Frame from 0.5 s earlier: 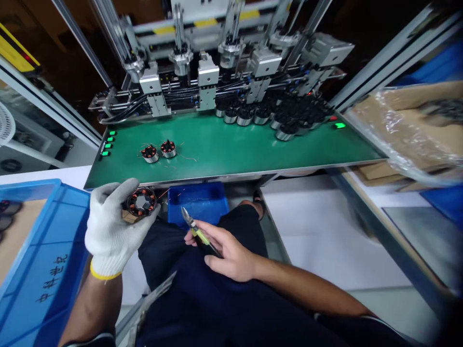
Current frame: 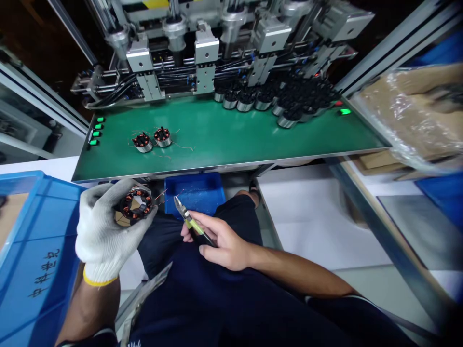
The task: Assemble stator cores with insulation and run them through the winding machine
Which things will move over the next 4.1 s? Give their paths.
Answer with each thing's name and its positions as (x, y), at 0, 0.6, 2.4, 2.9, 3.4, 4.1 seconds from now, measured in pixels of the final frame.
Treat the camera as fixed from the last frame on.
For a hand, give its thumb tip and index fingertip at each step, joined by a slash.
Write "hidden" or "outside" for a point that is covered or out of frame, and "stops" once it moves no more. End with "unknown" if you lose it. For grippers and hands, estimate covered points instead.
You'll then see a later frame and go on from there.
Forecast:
copper-wound stator: (137, 203) (137, 206) outside outside hidden hidden
copper-wound stator: (143, 143) (143, 143) (143, 143) (143, 143) (143, 143) (127, 189)
wire cutters with yellow-black handles: (192, 224) (190, 224) (196, 211) (194, 211) (188, 226) (194, 222)
left hand: (152, 204)/(134, 181) (152, 205)/(134, 184) outside outside (114, 175)/(98, 158) (144, 191)/(118, 170)
right hand: (199, 254)/(180, 213) (197, 254)/(178, 214) (197, 227)/(193, 210) (194, 224)/(189, 215) (194, 252)/(179, 221) (201, 253)/(183, 211)

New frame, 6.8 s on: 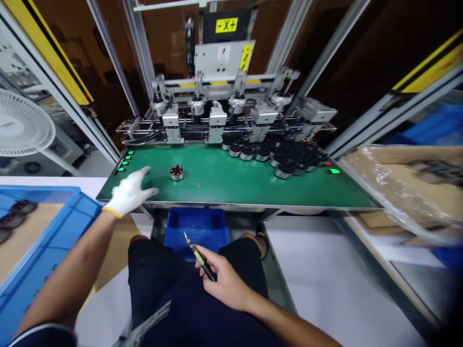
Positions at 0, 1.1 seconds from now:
copper-wound stator: (176, 173) (156, 231)
left hand: (158, 189)/(149, 170) (170, 232)/(163, 217)

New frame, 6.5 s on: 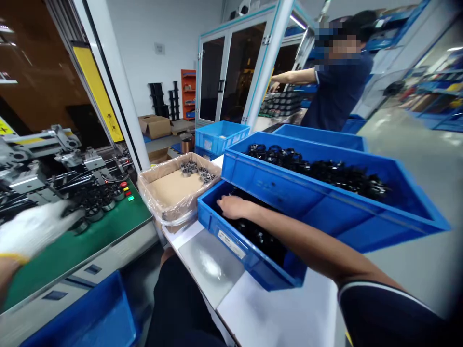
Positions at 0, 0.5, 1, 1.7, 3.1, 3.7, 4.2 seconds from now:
steel stator core: hidden hidden (193, 167) (133, 235) (162, 248) (167, 244) (162, 247)
black plastic insulation cap: hidden hidden hidden (220, 197) (171, 250) (175, 247) (172, 244)
right hand: (222, 215)/(222, 210) (230, 223)/(224, 224) unknown

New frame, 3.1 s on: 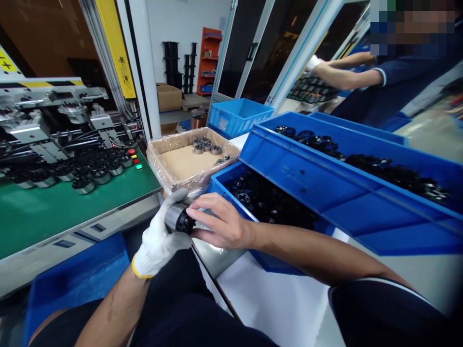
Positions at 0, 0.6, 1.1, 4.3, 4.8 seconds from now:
steel stator core: (176, 218) (179, 216) (175, 217) (219, 230) (207, 220)
black plastic insulation cap: hidden hidden hidden (314, 83) (198, 204)
left hand: (188, 237)/(182, 194) (182, 221)/(183, 195) (191, 225)/(180, 193) (227, 242)/(220, 223) unknown
right hand: (189, 232)/(187, 214) (187, 234)/(183, 211) (189, 217)/(188, 198) (289, 88)/(306, 81) (195, 216)/(195, 209)

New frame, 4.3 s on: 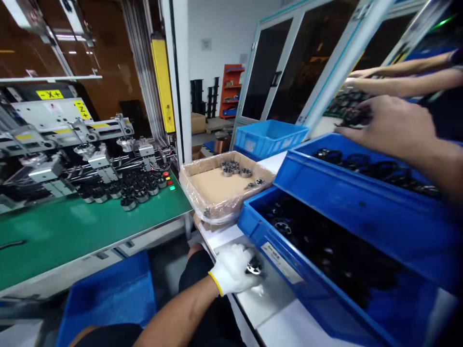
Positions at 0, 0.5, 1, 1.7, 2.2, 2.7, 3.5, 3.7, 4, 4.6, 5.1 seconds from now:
steel stator core: (252, 265) (239, 251) (223, 235) (215, 240) (213, 240) (212, 241) (215, 244) stops
black plastic insulation cap: (356, 117) (231, 233) (239, 237) (231, 243) (227, 245) (226, 246) (228, 253) (228, 253) (229, 252) (229, 251) (226, 248)
right hand: (326, 123)/(345, 113) (229, 245)/(229, 238) (238, 246)/(237, 226) (237, 252)/(233, 233) (232, 257)/(228, 240) (232, 264)/(228, 237) (236, 248)/(236, 246) (236, 249)/(235, 246) (235, 248)/(235, 247) (237, 245)/(235, 246) (233, 247)/(230, 242)

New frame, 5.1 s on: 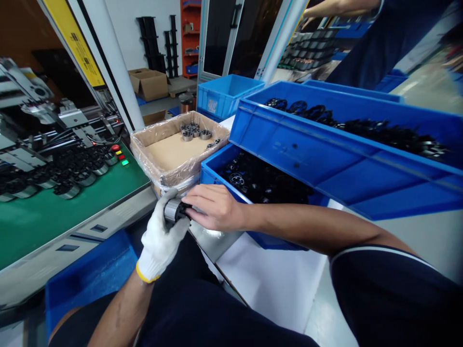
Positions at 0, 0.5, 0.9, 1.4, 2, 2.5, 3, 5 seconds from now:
steel stator core: (172, 210) (173, 210) (173, 213) (175, 203) (177, 192) (182, 220) (185, 213) hidden
black plastic insulation cap: hidden hidden hidden hidden (167, 197) (181, 207) (184, 201) hidden
black plastic insulation cap: (182, 210) (182, 213) (183, 214) (197, 206) (186, 189) (183, 231) (188, 223) hidden
right hand: (186, 208)/(183, 204) (186, 210)/(184, 209) (184, 211)/(187, 209) (192, 205)/(185, 197) (196, 202)/(184, 186) (188, 229)/(183, 206) (191, 215)/(182, 197) (225, 177)/(224, 174)

